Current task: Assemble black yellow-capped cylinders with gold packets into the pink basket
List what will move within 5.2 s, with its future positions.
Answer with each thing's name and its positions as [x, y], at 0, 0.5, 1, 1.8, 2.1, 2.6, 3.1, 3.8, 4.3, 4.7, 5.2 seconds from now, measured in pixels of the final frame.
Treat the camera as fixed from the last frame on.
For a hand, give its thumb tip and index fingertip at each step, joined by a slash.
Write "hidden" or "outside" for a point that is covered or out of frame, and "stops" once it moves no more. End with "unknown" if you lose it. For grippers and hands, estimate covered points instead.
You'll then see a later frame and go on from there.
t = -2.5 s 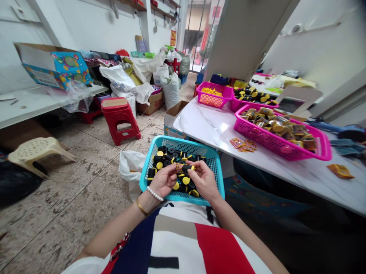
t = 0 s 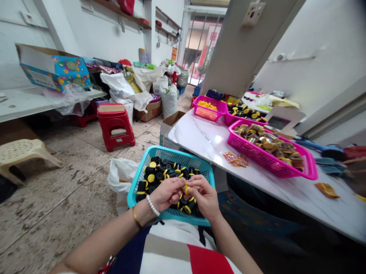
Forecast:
black cylinder with yellow cap: [185, 188] [272, 135] hidden hidden hidden hidden hidden hidden hidden hidden hidden
gold packet sleeve: [185, 187] [272, 135] hidden hidden hidden hidden hidden hidden hidden hidden hidden
gold packet sleeve: hidden [189, 185] [184, 184] [184, 184] [186, 180] [176, 182] [176, 185] [174, 187] [173, 188] [174, 184] [164, 179]
left hand: [185, 180]/[184, 188] [186, 202]/[185, 204] [164, 183]/[164, 184] [167, 186]/[166, 187] [169, 183]/[169, 184] [175, 179]/[172, 185] [171, 180]/[173, 184] [172, 182]/[171, 186] [171, 183]/[173, 185] [173, 184]/[173, 187] [162, 177]/[163, 179]
right hand: [188, 190]/[187, 186] [262, 135]/[265, 130] [189, 190]/[188, 189] [186, 182]/[188, 184] [190, 176]/[190, 176] [179, 179]/[178, 178] [181, 178]/[180, 188] [180, 182]/[180, 193] [178, 183]/[178, 193] [175, 186]/[176, 186] [167, 203]/[164, 199]

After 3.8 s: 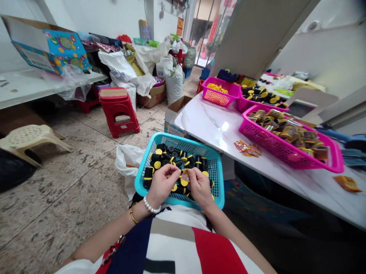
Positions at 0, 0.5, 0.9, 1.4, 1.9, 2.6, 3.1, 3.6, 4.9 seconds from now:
gold packet sleeve: [185, 175] [183, 176] [184, 172] [173, 166] [176, 168] [177, 168] [204, 168] [220, 198] [235, 187]
black cylinder with yellow cap: hidden hidden hidden hidden [188, 173] [185, 172] [210, 168] [215, 188] [222, 180]
left hand: [182, 170]/[180, 173] [181, 171]/[182, 173] [182, 171]/[182, 174] [171, 164]/[172, 166] [174, 164]/[177, 165] [175, 163]/[177, 167] [199, 155]/[200, 162] [215, 188]/[211, 182] [221, 166]/[216, 178]
right hand: [189, 170]/[189, 180] [187, 171]/[187, 181] [184, 174]/[185, 174] [175, 189]/[172, 185] [192, 174]/[191, 168] [190, 174]/[190, 170] [217, 171]/[216, 167] unknown

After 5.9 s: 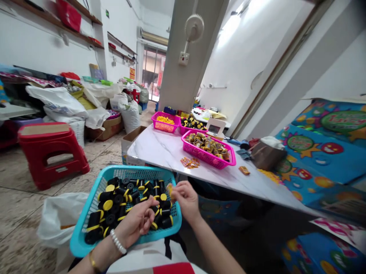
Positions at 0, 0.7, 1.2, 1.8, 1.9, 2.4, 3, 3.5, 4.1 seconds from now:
gold packet sleeve: hidden hidden hidden hidden hidden [145, 201] [144, 200] [141, 200] [136, 202]
left hand: [155, 196]/[158, 206] [130, 195]/[131, 198] [113, 194]/[113, 198] [126, 199]/[126, 203] [127, 200]/[127, 204] [143, 198]/[141, 198] [143, 204]/[142, 208] [133, 199]/[138, 203] [134, 201]/[135, 208]
right hand: [174, 190]/[175, 191] [165, 193]/[164, 194] [137, 191]/[136, 192] [153, 202]/[151, 200] [153, 201]/[151, 202] [149, 196]/[145, 195] [149, 197]/[147, 199] [147, 196]/[148, 204] [139, 204]/[138, 206]

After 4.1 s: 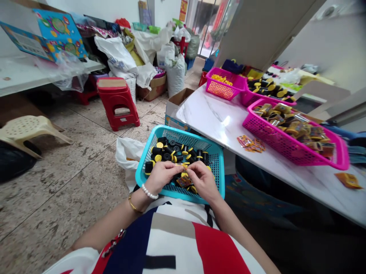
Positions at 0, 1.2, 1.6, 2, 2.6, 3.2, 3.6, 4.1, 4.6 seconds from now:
gold packet sleeve: [185, 167] [167, 163] [161, 160] [169, 158] [177, 164] [178, 162] [179, 164] [177, 167] [183, 167]
black cylinder with yellow cap: hidden hidden hidden [184, 162] [188, 168] [190, 165] [188, 166] [183, 170] [185, 167]
left hand: [185, 166]/[183, 171] [166, 164]/[167, 165] [158, 157]/[159, 160] [165, 156]/[167, 158] [177, 161]/[176, 163] [177, 160]/[175, 161] [177, 161]/[178, 163] [184, 169]/[183, 165] [188, 169]/[189, 165]
right hand: [188, 169]/[186, 171] [171, 164]/[171, 169] [167, 161]/[162, 155] [187, 158]/[184, 154] [194, 154]/[183, 162] [191, 167]/[190, 156] [186, 168]/[183, 161] [184, 175]/[182, 161] [188, 172]/[188, 168]

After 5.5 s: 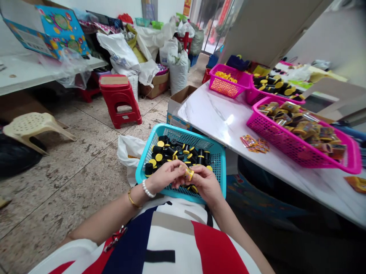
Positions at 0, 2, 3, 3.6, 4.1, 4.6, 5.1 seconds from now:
gold packet sleeve: hidden [204, 172] [187, 177] [191, 168] [204, 166] [191, 183] [194, 169]
gold packet sleeve: [184, 181] [184, 181] [184, 181] [186, 179] [193, 178] [183, 189] [183, 189]
left hand: [187, 167]/[187, 172] [180, 163]/[178, 166] [180, 174]/[181, 176] [190, 169]/[186, 175] [200, 166]/[198, 164] [191, 181]/[188, 188] [189, 171]/[191, 177]
right hand: [192, 175]/[193, 171] [332, 139]/[333, 130] [190, 176]/[193, 172] [195, 170]/[191, 176] [208, 166]/[207, 169] [191, 182]/[191, 188] [199, 168]/[195, 173]

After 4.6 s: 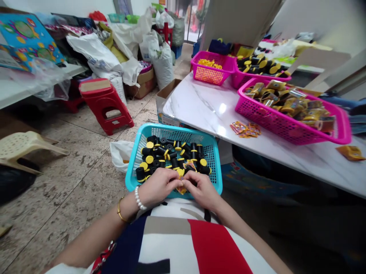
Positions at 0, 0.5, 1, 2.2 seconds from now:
gold packet sleeve: [183, 183] [183, 167] [183, 167] [164, 165]
left hand: [182, 180]/[180, 188] [177, 170]/[182, 176] [171, 167]/[172, 173] [164, 163]/[168, 164]
right hand: [183, 181]/[184, 187] [189, 166]/[186, 172] [187, 168]/[186, 172] [177, 149]/[177, 142]

